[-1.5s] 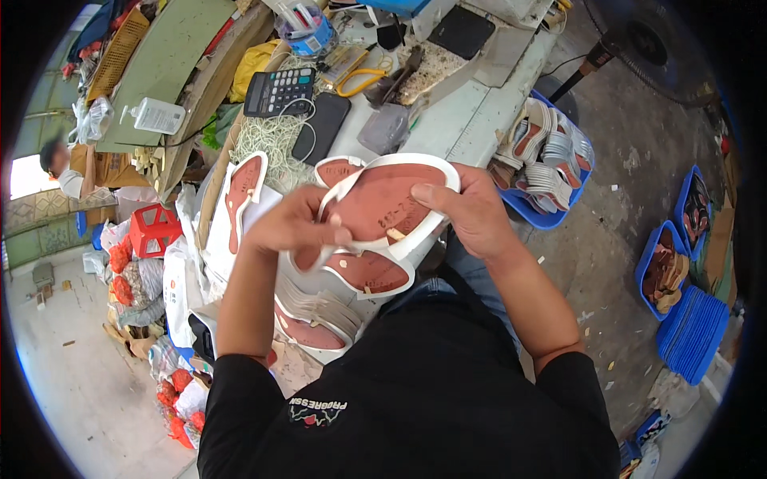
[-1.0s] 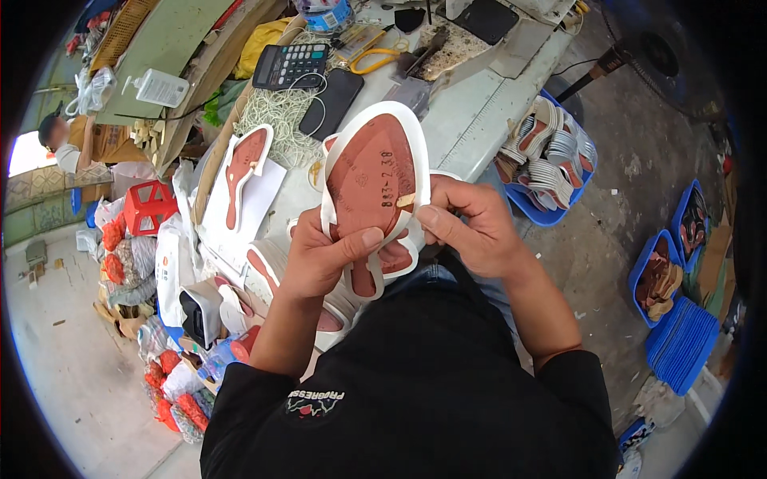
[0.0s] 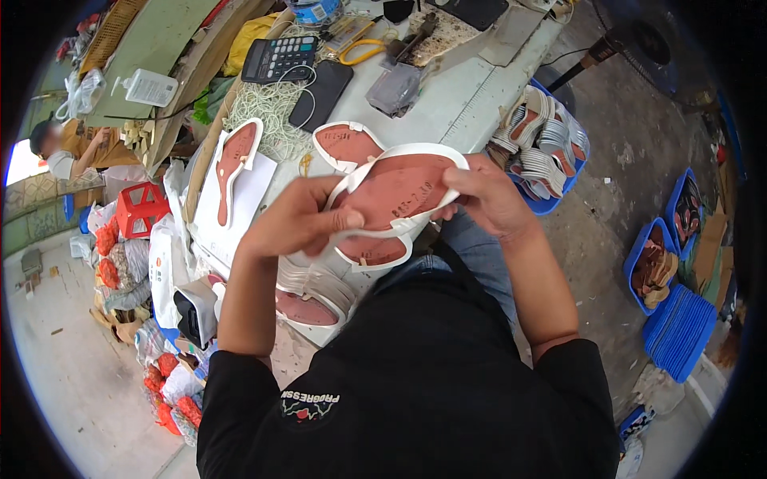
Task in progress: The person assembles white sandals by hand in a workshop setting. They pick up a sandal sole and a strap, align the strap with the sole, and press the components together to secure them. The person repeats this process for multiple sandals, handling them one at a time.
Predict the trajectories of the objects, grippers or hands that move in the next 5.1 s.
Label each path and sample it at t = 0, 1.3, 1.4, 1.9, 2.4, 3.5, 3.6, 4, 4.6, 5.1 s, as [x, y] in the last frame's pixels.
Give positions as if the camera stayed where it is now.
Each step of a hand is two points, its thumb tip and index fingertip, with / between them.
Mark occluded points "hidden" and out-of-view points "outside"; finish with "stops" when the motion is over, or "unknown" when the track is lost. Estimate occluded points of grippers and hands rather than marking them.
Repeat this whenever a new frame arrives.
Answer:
reddish-brown insole with white edging: [386, 198] [341, 111] [346, 120] [387, 150] [383, 129] [356, 173] [360, 165] [351, 171] stops
reddish-brown insole with white edging: [369, 250] [369, 250] [369, 250] [369, 250] [369, 250] [369, 250] [369, 250] [341, 250] [351, 260] [352, 249]
left hand: [362, 217]/[360, 206] [305, 110]/[315, 105] [307, 119]/[317, 115] [369, 159]/[374, 137] [380, 117]/[385, 112] [333, 238]/[322, 204] [334, 251]/[331, 215] [316, 251]/[323, 225] [324, 260]/[350, 224] [346, 244]/[347, 215]
right hand: [435, 180]/[421, 183] [379, 88]/[424, 110] [380, 88]/[423, 109] [384, 89]/[421, 108] [405, 143]/[424, 176] [403, 214]/[400, 171] [405, 195]/[403, 154] [385, 235]/[390, 194] [369, 223]/[371, 229] [376, 222]/[374, 217]

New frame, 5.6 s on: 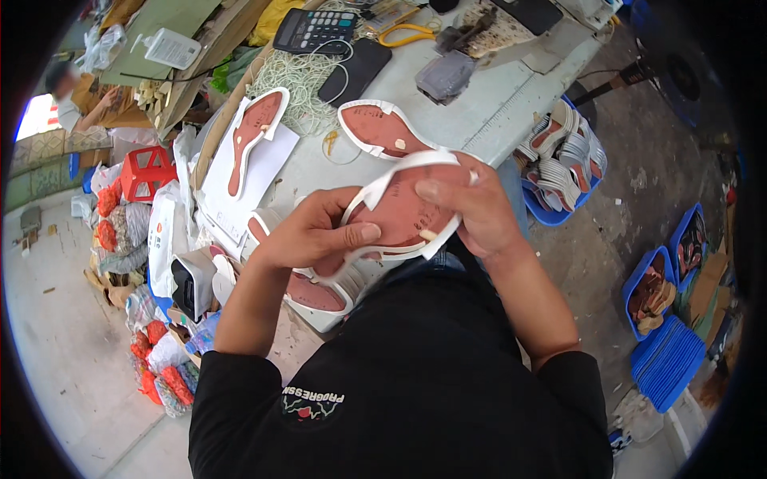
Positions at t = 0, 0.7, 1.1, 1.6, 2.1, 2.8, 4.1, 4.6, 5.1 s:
reddish-brown insole with white edging: [389, 216] [389, 187] [400, 169] [422, 196] [438, 88] [393, 97] [401, 192] [402, 252] [366, 190]
left hand: [376, 225]/[376, 215] [382, 216]/[393, 200] [402, 217]/[400, 196] [384, 210]/[384, 197] [403, 73]/[394, 67] [355, 94]/[358, 93] [402, 209]/[406, 184] [398, 230]/[408, 210] [355, 193]/[360, 176]
right hand: [427, 186]/[416, 158] [435, 218]/[431, 231] [430, 225]/[436, 218] [465, 185]/[445, 181] [479, 109]/[468, 113] [430, 69]/[467, 90] [415, 207]/[411, 155] [414, 267]/[393, 239] [416, 235]/[403, 186]

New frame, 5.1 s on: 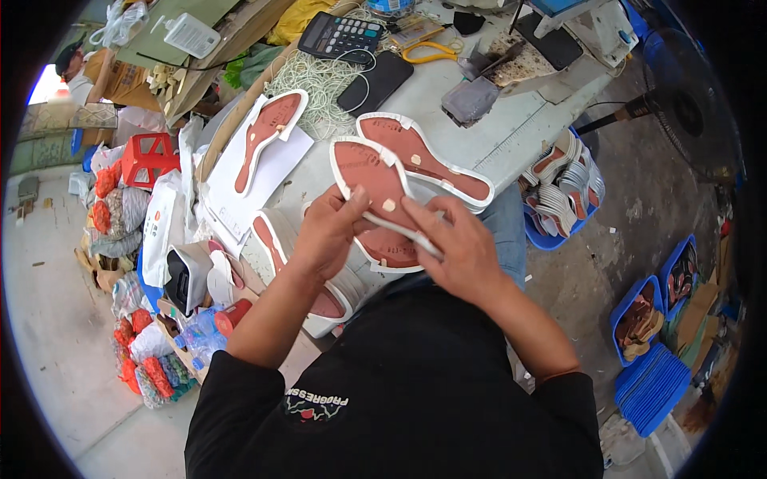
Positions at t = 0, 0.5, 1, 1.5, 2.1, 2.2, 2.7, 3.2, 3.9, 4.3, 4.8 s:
reddish-brown insole with white edging: [386, 196] [420, 160] stops
reddish-brown insole with white edging: [383, 248] [380, 243] [399, 253] [394, 265] [407, 251] [406, 249] [408, 255] [413, 246] [408, 222] [405, 206] [401, 194]
left hand: [368, 199]/[373, 183] [349, 253]/[368, 215] [371, 263]/[390, 212] [361, 276]/[389, 222] [382, 242]/[395, 205] [382, 236]/[397, 201] [381, 245]/[395, 209] [388, 238]/[393, 203] [385, 220]/[371, 201] [395, 230]/[409, 213] [391, 224]/[403, 206]
right hand: [423, 246]/[416, 197] [425, 226]/[426, 192] [419, 236]/[407, 228] [435, 244]/[421, 233] [435, 219]/[437, 216] [433, 216]/[435, 214] [439, 207]/[435, 217] [423, 203]/[421, 211] [433, 226]/[428, 210] [444, 209]/[435, 226] [440, 220]/[443, 241]

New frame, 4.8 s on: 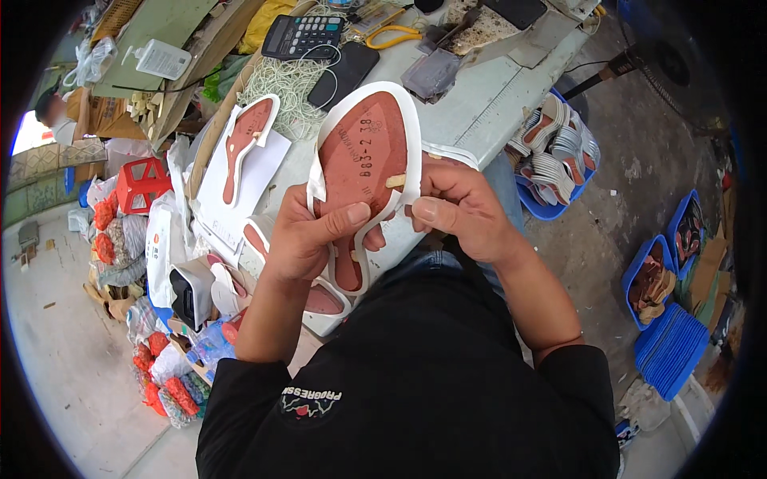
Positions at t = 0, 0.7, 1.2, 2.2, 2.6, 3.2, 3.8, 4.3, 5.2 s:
reddish-brown insole with white edging: [362, 180] [377, 164] [402, 191] [381, 73] [393, 113] [436, 106] [386, 144] [301, 198] [221, 260]
stack of white-edged insoles with folded edges: [443, 158] [443, 158] [443, 158] [443, 158] [443, 158] [443, 158] [443, 158] [363, 155] [229, 255]
stack of white-edged insoles with loose tabs: [321, 295] [321, 295] [321, 295] [321, 295] [321, 295] [321, 295] [308, 277] [351, 241] [347, 246]
reddish-brown insole with white edging: [319, 301] [319, 301] [319, 301] [319, 301] [319, 301] [319, 301] [295, 288] [350, 252] [351, 254]
left hand: [364, 212]/[376, 192] [387, 215]/[381, 191] [375, 208]/[383, 195] [338, 64]/[343, 65] [346, 117]/[357, 110] [424, 93]/[427, 86] [272, 281]/[294, 253] [333, 254]/[341, 224] [201, 241]/[214, 229]
right hand: [415, 200]/[423, 222] [419, 220]/[427, 214] [440, 176]/[423, 170] [415, 68]/[450, 92] [419, 65]/[455, 92] [452, 126]/[462, 154] [422, 172]/[418, 128] [416, 191]/[416, 155] [385, 208]/[382, 175]

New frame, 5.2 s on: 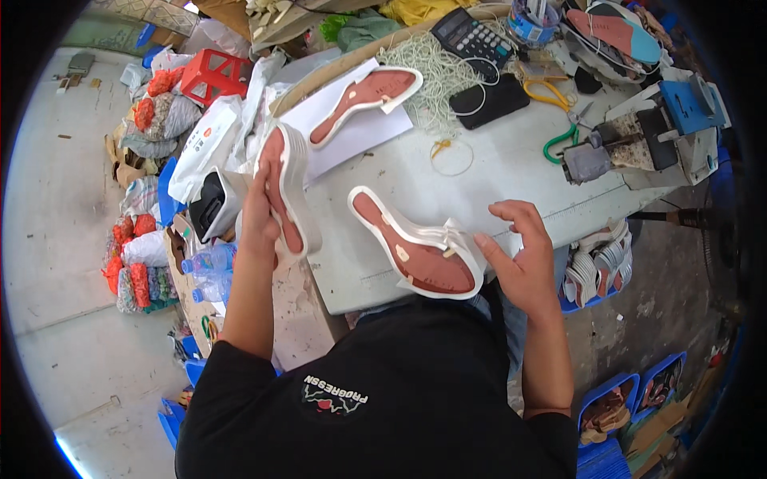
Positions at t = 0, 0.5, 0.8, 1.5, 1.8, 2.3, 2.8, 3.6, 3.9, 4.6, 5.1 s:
reddish-brown insole with white edging: [278, 189] [286, 173] stops
stack of white-edged insoles with folded edges: [290, 189] [297, 172] stops
reddish-brown insole with white edging: [413, 254] [413, 254] [413, 254] [413, 254] [413, 254] [432, 252] [443, 259] [450, 256] [451, 259] [483, 215] [473, 237]
left hand: [265, 159]/[282, 154] [364, 220]/[363, 172] [383, 253]/[416, 229] [380, 254]/[411, 233] [381, 248]/[408, 231] [429, 255]/[421, 227] [439, 265]/[451, 233] [450, 259]/[463, 230] [455, 262]/[460, 236] [472, 230]/[462, 226] [479, 266]/[487, 260]
right hand: [483, 239]/[496, 209] [487, 249]/[498, 230] [474, 237]/[483, 216] [482, 235]/[490, 225] [471, 261]/[485, 237] [477, 256]/[480, 226] [488, 246]/[479, 253] [504, 230]/[495, 238] [500, 234]/[497, 239] [528, 244]/[527, 216] [503, 246]/[490, 229]

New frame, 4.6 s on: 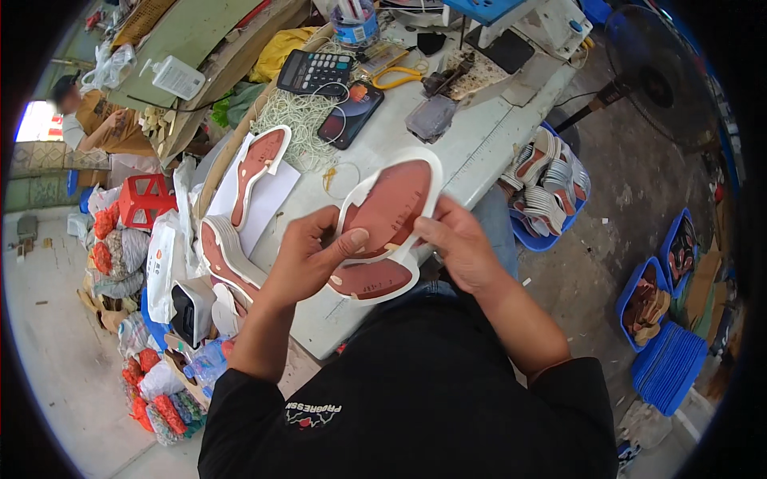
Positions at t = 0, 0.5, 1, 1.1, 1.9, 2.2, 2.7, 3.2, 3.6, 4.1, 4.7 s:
reddish-brown insole with white edging: [378, 218] [381, 241] [440, 242] [450, 238] [495, 225] [466, 217] [429, 210] [415, 211] [409, 217] [406, 222] [409, 234]
left hand: [363, 238]/[362, 237] [385, 263]/[397, 254] [457, 275]/[464, 254] [467, 273]/[472, 256] [600, 448]/[612, 433] [597, 467]/[610, 457] [591, 471]/[605, 460] [572, 460]/[584, 448] [563, 460]/[573, 447] [555, 461]/[563, 448] [532, 471]/[539, 455]
right hand: [418, 221]/[412, 197] [397, 235]/[383, 227] [469, 237]/[450, 229] [479, 235]/[461, 226] [516, 234]/[506, 215] [486, 238]/[474, 218] [448, 223]/[435, 204] [439, 217]/[426, 204] [436, 221]/[422, 213] [430, 234]/[412, 214] [436, 232]/[422, 216]

